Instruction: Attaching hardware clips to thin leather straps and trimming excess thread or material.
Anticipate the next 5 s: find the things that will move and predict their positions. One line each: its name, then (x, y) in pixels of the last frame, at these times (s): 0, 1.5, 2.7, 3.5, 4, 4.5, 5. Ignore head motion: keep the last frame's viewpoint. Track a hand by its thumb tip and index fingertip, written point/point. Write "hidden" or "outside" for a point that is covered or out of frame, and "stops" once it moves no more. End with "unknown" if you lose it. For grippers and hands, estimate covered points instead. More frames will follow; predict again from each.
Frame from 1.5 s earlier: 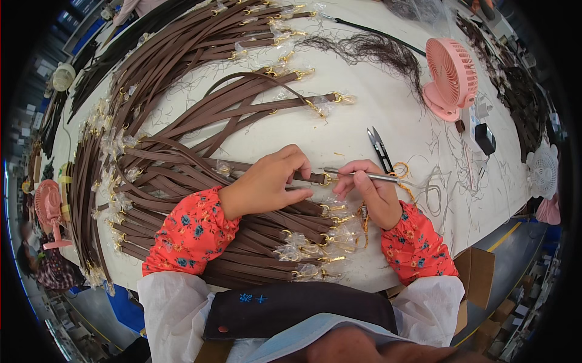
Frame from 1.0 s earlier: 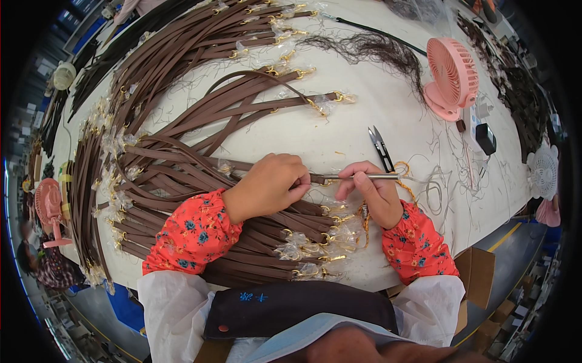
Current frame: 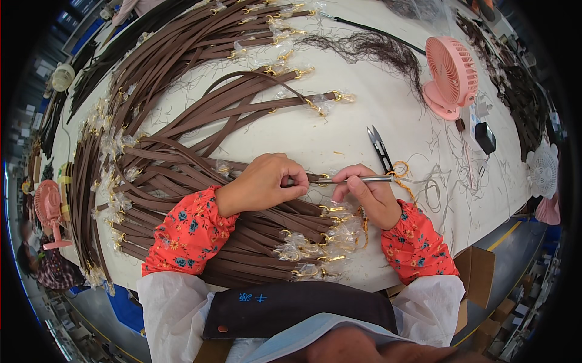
silver corded thread-burning pen: (358, 180) (371, 168) (368, 169) (372, 167) (376, 164) stops
brown leather strap with gold clips: (235, 165) (228, 162) (211, 156) (232, 162) stops
left hand: (304, 191)/(299, 187) (316, 189)/(315, 174) (320, 189)/(317, 181) (309, 179)/(303, 175) (313, 195)/(314, 181) (313, 188)/(311, 178) (314, 188)/(312, 175)
right hand: (352, 180)/(335, 180) (364, 169)/(354, 155) (365, 172)/(352, 161) (367, 169)/(353, 152) (374, 163)/(357, 149) (380, 158)/(360, 149) (382, 157)/(360, 149)

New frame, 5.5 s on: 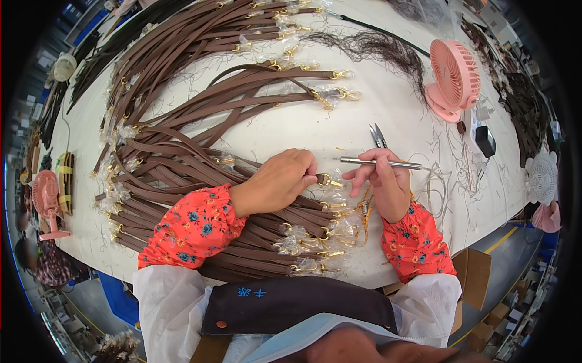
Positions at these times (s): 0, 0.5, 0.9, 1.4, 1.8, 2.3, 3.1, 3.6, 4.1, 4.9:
silver corded thread-burning pen: (379, 163) (365, 176) (363, 177) (361, 178) (364, 175) (362, 175) (359, 175) (361, 177) (363, 178) (344, 199)
left hand: (314, 180)/(310, 171) (311, 173)/(308, 163) (312, 174)/(308, 164) (311, 171)/(308, 163) (309, 179)/(310, 173) (309, 170)/(309, 165) (311, 170)/(308, 170) (312, 171)/(308, 172) (308, 178)/(303, 172) (302, 82)/(302, 73)
right hand: (384, 157)/(360, 156) (359, 172)/(341, 176) (356, 175)/(338, 177) (354, 175)/(337, 178) (360, 171)/(344, 174) unknown

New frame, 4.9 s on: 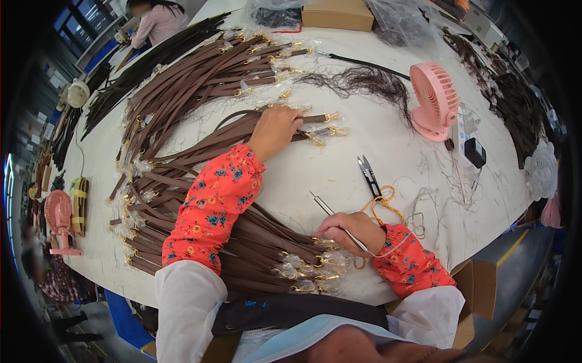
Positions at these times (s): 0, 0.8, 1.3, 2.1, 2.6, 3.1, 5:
silver corded thread-burning pen: (339, 224) (362, 193) (382, 182) (351, 198) (346, 205) (347, 206) (358, 196)
brown leather strap with gold clips: (223, 136) (245, 182) (238, 159) (314, 204) (312, 208) (315, 209) (319, 204)
left hand: (299, 122)/(298, 113) (310, 195)/(318, 186) (235, 161)/(232, 156) (290, 212)/(292, 207) (304, 218)/(307, 195) (309, 200)/(310, 199) unknown
right hand: (328, 231)/(323, 228) (343, 202)/(348, 190) (362, 186)/(367, 178) (341, 204)/(339, 191) (334, 211)/(334, 205) (334, 212)/(335, 206) (351, 194)/(339, 198)

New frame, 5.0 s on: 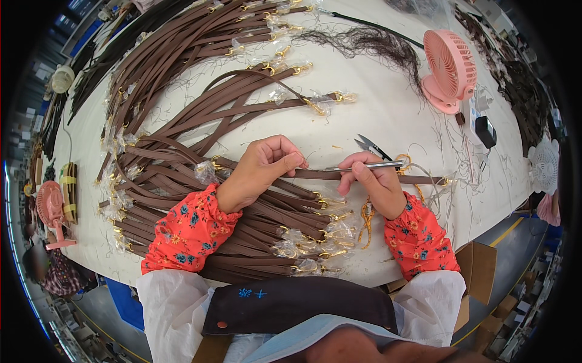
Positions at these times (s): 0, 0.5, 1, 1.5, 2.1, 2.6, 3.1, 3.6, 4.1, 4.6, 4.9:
silver corded thread-burning pen: (364, 167) (364, 167) (360, 166) (350, 171) (354, 169) (352, 170) (352, 170) (338, 168) (349, 166) (338, 166) (340, 159)
right hand: (357, 164)/(342, 167) (356, 165)/(341, 168) (349, 169)/(341, 163) (340, 179)/(338, 170) (343, 176)/(342, 171) (341, 175)/(340, 170) (341, 175)/(340, 170) (326, 178)/(326, 171) (335, 180)/(336, 178) (344, 192)/(336, 184) (344, 182)/(337, 174)

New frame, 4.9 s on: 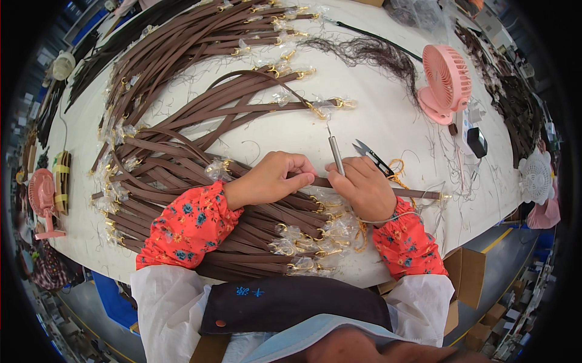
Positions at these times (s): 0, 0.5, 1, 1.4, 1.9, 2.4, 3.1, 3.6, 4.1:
silver corded thread-burning pen: (337, 162) (343, 166) (341, 174) (360, 159) (375, 162) (367, 153) (357, 167) (354, 169) (353, 170)
left hand: (311, 179)/(310, 180) (314, 185)/(312, 187) (314, 188)/(311, 187) (312, 183)/(311, 187) (307, 180)/(311, 180) (312, 188)/(309, 183) (297, 173)/(296, 172) (296, 189)/(294, 184) (296, 190)/(295, 185)
right hand: (340, 185)/(334, 177) (330, 178)/(330, 181) (328, 190)/(332, 190) (343, 174)/(338, 173) (377, 168)/(358, 152) (373, 148)/(352, 144) (359, 157)/(339, 167) (352, 163)/(334, 169) (351, 164)/(333, 170)

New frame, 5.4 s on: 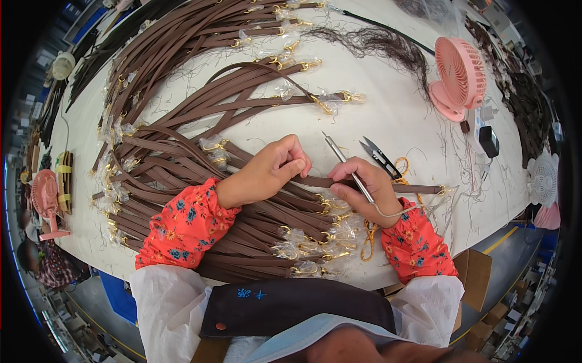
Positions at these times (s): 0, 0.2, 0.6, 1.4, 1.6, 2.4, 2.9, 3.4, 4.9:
silver corded thread-burning pen: (349, 169) (350, 168) (363, 158) (365, 168) (364, 168) (372, 161) (392, 154) (349, 190) (356, 155)
brown leather strap with gold clips: (321, 182) (321, 182) (322, 182) (322, 185) (322, 185) (327, 172) (297, 149) (215, 167) hidden
left hand: (307, 163)/(300, 165) (305, 164)/(300, 164) (304, 152)/(299, 155) (306, 153)/(301, 156) (306, 153)/(301, 156) (290, 145)/(291, 128) (282, 152)/(272, 138) (121, 148)/(118, 150) (285, 149)/(284, 143)
right hand: (337, 189)/(338, 178) (337, 189)/(339, 179) (363, 165)/(348, 153) (377, 155)/(360, 167) (375, 156)/(358, 168) (382, 154)/(368, 162) (374, 160)/(379, 155) (342, 198)/(340, 191) (349, 169)/(346, 162)

